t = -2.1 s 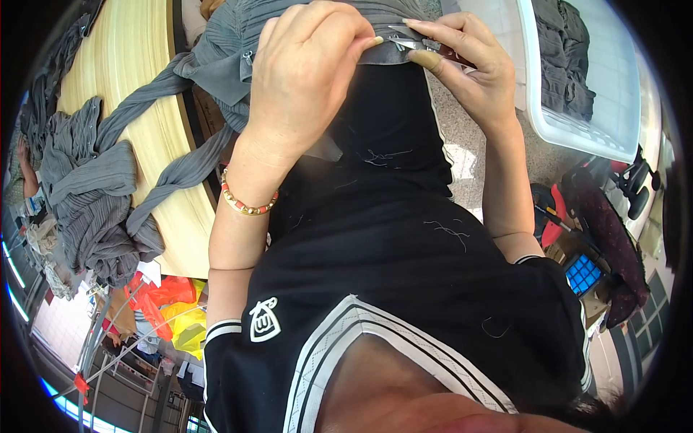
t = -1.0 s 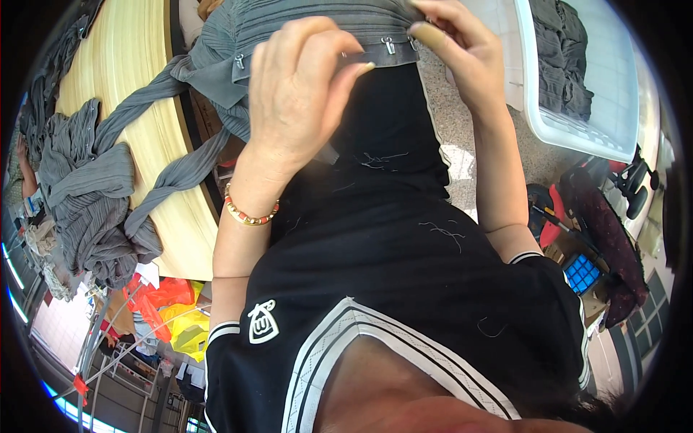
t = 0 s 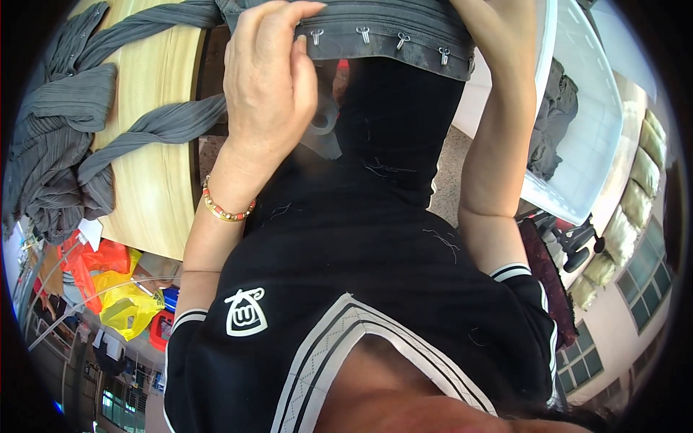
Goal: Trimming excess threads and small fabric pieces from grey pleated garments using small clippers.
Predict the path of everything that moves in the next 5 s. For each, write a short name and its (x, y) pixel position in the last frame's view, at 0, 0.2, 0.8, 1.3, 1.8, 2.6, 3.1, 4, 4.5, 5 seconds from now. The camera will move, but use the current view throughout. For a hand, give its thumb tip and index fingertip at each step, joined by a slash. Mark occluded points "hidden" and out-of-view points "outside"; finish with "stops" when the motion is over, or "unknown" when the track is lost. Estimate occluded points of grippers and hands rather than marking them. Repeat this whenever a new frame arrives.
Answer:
grey pleated garment with metal hooks: (341, 22) (398, 15) (401, 19) (400, 18) (413, 15) (418, 17) outside (378, 15) (301, 9) (288, 19)
small thread clippers: (496, 24) (497, 12) (487, 63) (443, 52) (507, 55) (471, 68) (457, 66) (492, 78) (480, 77) (476, 77)
left hand: (316, 38)/(318, 17) (374, 39)/(384, 12) (385, 30)/(374, 23) (374, 34)/(376, 25) (402, 53)/(398, 33) (403, 39)/(406, 33) (417, 59)/(411, 51) (347, 44)/(353, 13) (412, 51)/(412, 39) (430, 55)/(421, 46)
right hand: outside (469, 15)/outside (458, 56)/(471, 21) (430, 63)/(420, 22) (470, 53)/(481, 21) (452, 79)/(461, 43) (448, 75)/(453, 38) (466, 75)/(477, 45) (454, 82)/(465, 48) (451, 82)/(459, 46)

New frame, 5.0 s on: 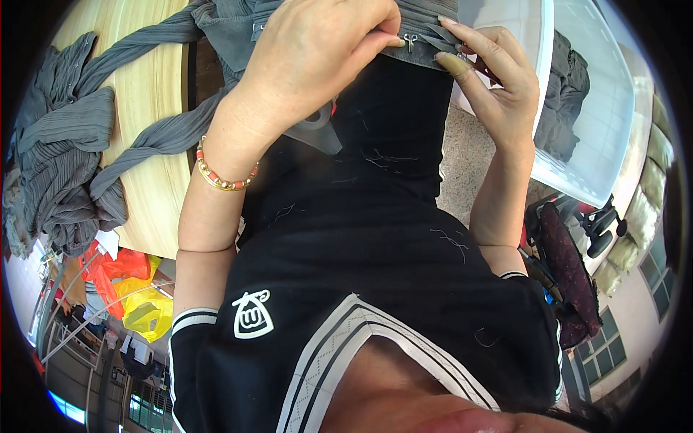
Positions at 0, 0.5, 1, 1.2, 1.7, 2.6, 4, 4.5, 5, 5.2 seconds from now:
grey pleated garment with metal hooks: (249, 24) (265, 16) outside outside outside outside outside (323, 5) (297, 3) outside
small thread clippers: (465, 51) (439, 49) (486, 32) (503, 46) (477, 73) (490, 57) (483, 37) hidden hidden hidden
left hand: (404, 33)/(390, 24) (389, 48)/(384, 32) (395, 73)/(397, 61) (414, 58)/(417, 43) (413, 41)/(425, 35) (395, 18)/(394, 14) (397, 35)/(389, 12) (308, 35)/(298, 28) (287, 30)/(274, 22) (369, 12)/outside
right hand: (439, 60)/(439, 20) (436, 63)/(425, 20) (463, 39)/(470, 6) (476, 45)/(485, 17) (455, 76)/(463, 41) (461, 61)/(468, 30) (446, 30)/(445, 2) outside outside outside

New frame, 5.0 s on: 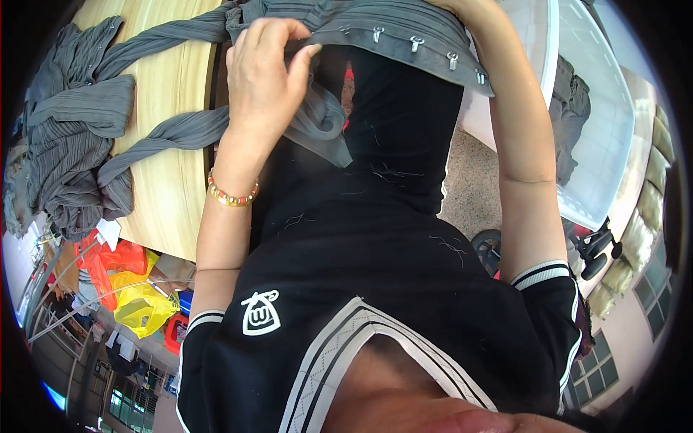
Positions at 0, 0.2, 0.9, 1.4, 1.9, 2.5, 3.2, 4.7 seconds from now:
grey pleated garment with metal hooks: (325, 17) (408, 20) (272, 29) (275, 31) (313, 3) outside (330, 0) (356, 5)
small thread clippers: hidden hidden (469, 50) (456, 52) (495, 45) (490, 75) (482, 80) (494, 106)
left hand: (314, 42)/(303, 34) (394, 35)/(391, 14) (410, 36)/(396, 24) (404, 29)/(399, 19) (404, 58)/(408, 48) (433, 48)/(447, 35) (447, 48)/(446, 41) (469, 68)/(467, 62)
right hand: outside outside (453, 59)/(444, 27) (450, 64)/(436, 31) (473, 57)/(475, 26) (473, 80)/(479, 51) (465, 86)/(471, 57) (468, 99)/(474, 73)

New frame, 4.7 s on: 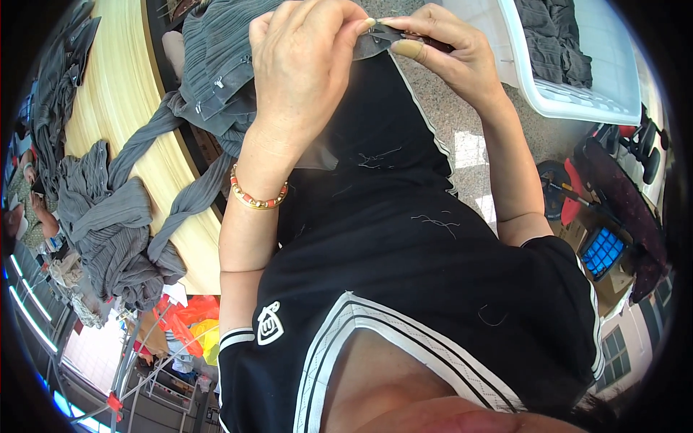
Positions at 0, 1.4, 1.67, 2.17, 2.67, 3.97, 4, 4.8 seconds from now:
grey pleated garment with metal hooks: (230, 52) (196, 53) (195, 55) (199, 62) (197, 75) (195, 70) (194, 70) (189, 84)
small thread clippers: (424, 41) (417, 12) (406, 10) (398, 8) (403, 26) (386, 18) (383, 20) outside
left hand: (362, 25)/(357, 20) (296, 4)/outside (293, 5)/outside (289, 10)/outside outside (281, 25)/(294, 10) (281, 24)/(294, 10) (276, 51)/(283, 32)
right hand: (394, 51)/(381, 23) (389, 35)/outside (380, 32)/outside (377, 29)/outside (383, 46)/(372, 4) (358, 34)/outside (358, 38)/outside (342, 3)/outside

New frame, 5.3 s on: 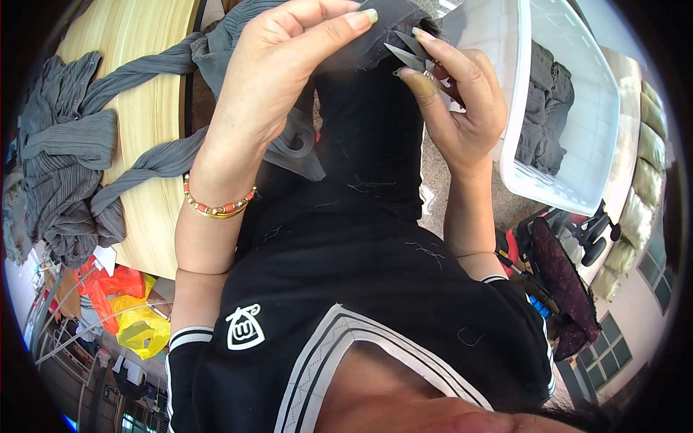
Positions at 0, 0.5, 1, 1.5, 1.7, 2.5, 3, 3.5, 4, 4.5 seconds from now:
grey pleated garment with metal hooks: (225, 32) (223, 39) (230, 41) (227, 45) (226, 45) (244, 11) (241, 11) (235, 18) (233, 23) (230, 26)
small thread clippers: (429, 67) (430, 66) (429, 62) (430, 24) (440, 15) (461, 18) (430, 64) (425, 63) (421, 58) (427, 53)
left hand: (340, 19)/(354, 10) (346, 21)/(359, 13) (361, 20)/(382, 23) (383, 18)/(408, 26) (373, 27)/(401, 29) (349, 19)/(366, 11) (358, 16)/(373, 5) (352, 19)/(367, 5) (351, 19)/(367, 8) (345, 18)/(359, 10)
right hand: (395, 74)/(418, 35) (398, 73)/(420, 36) (397, 71)/(415, 32) (418, 43)/(419, 19) (419, 33)/(416, 14) (450, 20)/(450, 12) (395, 72)/(416, 34) (392, 72)/(412, 34) (393, 68)/(416, 30) (402, 57)/(417, 28)

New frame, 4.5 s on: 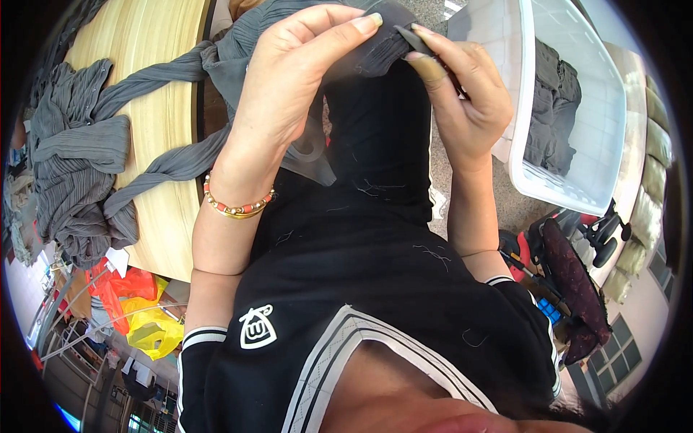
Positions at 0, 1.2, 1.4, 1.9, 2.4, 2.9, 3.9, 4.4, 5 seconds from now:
grey pleated garment with metal hooks: (238, 35) (235, 44) (234, 41) (234, 43) (236, 45) (235, 47) (226, 44) (223, 49) (226, 56)
small thread clippers: (430, 56) (428, 61) (421, 60) (419, 57) (423, 56) (423, 45) (417, 62) (412, 54) (469, 17)
left hand: (349, 25)/(362, 16) (343, 31)/(363, 20) (342, 26)/(367, 23) (349, 29)/(368, 18) (354, 33)/(375, 23) (335, 31)/(352, 20) (328, 29)/(346, 21) (332, 31)/(349, 24) (345, 47)/(359, 39)
right hand: (406, 61)/(419, 32) (393, 76)/(409, 30) (388, 74)/(402, 28) (389, 71)/(404, 28) (392, 68)/(405, 25) (401, 57)/(409, 24) (390, 73)/(405, 32) (392, 67)/(402, 31) (443, 20)/(436, 19)

